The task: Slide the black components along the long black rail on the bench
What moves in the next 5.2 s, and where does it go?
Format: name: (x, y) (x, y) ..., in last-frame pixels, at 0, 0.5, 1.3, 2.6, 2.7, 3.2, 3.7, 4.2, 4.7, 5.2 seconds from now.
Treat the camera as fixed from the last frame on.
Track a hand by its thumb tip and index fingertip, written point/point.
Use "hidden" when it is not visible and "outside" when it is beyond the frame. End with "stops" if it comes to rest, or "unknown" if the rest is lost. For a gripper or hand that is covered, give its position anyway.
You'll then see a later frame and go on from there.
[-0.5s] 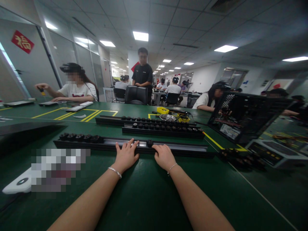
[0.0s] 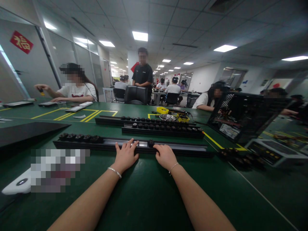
small black sliding component: (151, 143) (153, 143) (155, 144) (159, 144) (159, 144) (160, 144) (162, 144) (164, 144) stops
right hand: (158, 152)/(153, 147) (159, 152)/(155, 148) (163, 151)/(158, 148) (166, 150)/(162, 149) (167, 150)/(162, 149) (167, 149)/(163, 149) (168, 149)/(164, 149) (170, 148)/(166, 149) (172, 152)/(167, 150) (174, 153)/(168, 149)

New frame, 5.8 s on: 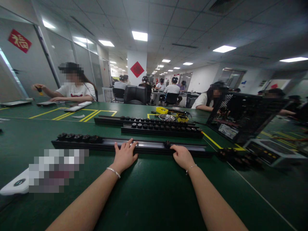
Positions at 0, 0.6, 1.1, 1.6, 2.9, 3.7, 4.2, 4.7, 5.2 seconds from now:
small black sliding component: (167, 144) (170, 144) (171, 145) (173, 145) (178, 146) (183, 145) (184, 145) (188, 146) (191, 146)
right hand: (176, 152)/(170, 149) (178, 152)/(172, 149) (180, 152)/(174, 150) (182, 152)/(175, 150) (186, 151)/(180, 150) (181, 144)/(184, 141) (180, 143)/(184, 139) (184, 143)/(188, 140) (187, 144)/(191, 141)

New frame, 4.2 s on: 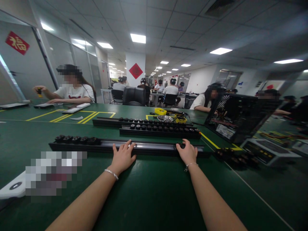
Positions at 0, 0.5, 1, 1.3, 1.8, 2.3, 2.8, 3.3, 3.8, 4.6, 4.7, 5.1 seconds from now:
small black sliding component: (182, 146) (186, 146) (190, 146) (191, 146) (195, 147) (197, 147) (201, 148) (201, 148) (202, 148) (206, 148) stops
right hand: (178, 144)/(182, 140) (182, 144)/(186, 141) (186, 144)/(190, 141) (188, 144)/(191, 142) (190, 145)/(194, 143) (192, 144)/(197, 143) (196, 145)/(199, 144) (196, 145)/(197, 145) (196, 145)/(201, 144) (200, 145)/(206, 145) stops

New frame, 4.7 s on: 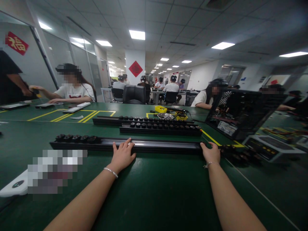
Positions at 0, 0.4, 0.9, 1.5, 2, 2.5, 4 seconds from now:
small black sliding component: (208, 146) (209, 146) (213, 146) (212, 146) (213, 146) (215, 146) hidden
left hand: (134, 153)/(134, 145) (134, 153)/(134, 145) (134, 153)/(134, 145) (134, 153)/(134, 145) (134, 153)/(134, 145) (134, 153)/(134, 145) (105, 141)/(97, 136)
right hand: (201, 143)/(207, 143) (203, 143)/(209, 143) (206, 143)/(211, 145) (206, 143)/(209, 144) (209, 144)/(213, 145) (210, 144)/(214, 145) (201, 140)/(204, 134)

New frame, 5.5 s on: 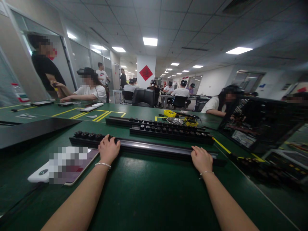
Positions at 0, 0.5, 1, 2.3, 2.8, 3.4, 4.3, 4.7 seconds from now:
small black sliding component: (109, 139) (111, 139) (112, 139) (115, 139) (116, 139) (117, 139) (120, 140) (120, 140)
left hand: (118, 141)/(114, 138) (119, 140)/(115, 135) (118, 140)/(114, 135) (119, 140)/(118, 136) (119, 140)/(117, 134) (119, 141)/(117, 136) (122, 141)/(120, 136) (122, 141)/(121, 136)

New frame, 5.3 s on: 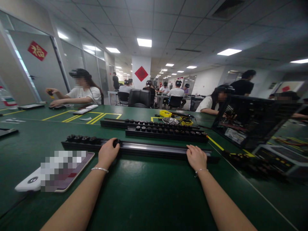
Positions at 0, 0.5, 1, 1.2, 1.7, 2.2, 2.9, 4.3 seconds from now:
small black sliding component: (116, 142) (117, 142) (118, 142) (118, 142) (120, 143) (121, 143) (121, 143) (124, 143)
left hand: (118, 143)/(116, 139) (120, 144)/(118, 139) (121, 144)/(119, 140) (121, 144)/(119, 140) (123, 145)/(118, 138) (124, 145)/(120, 140) (124, 145)/(121, 140) (127, 147)/(122, 140)

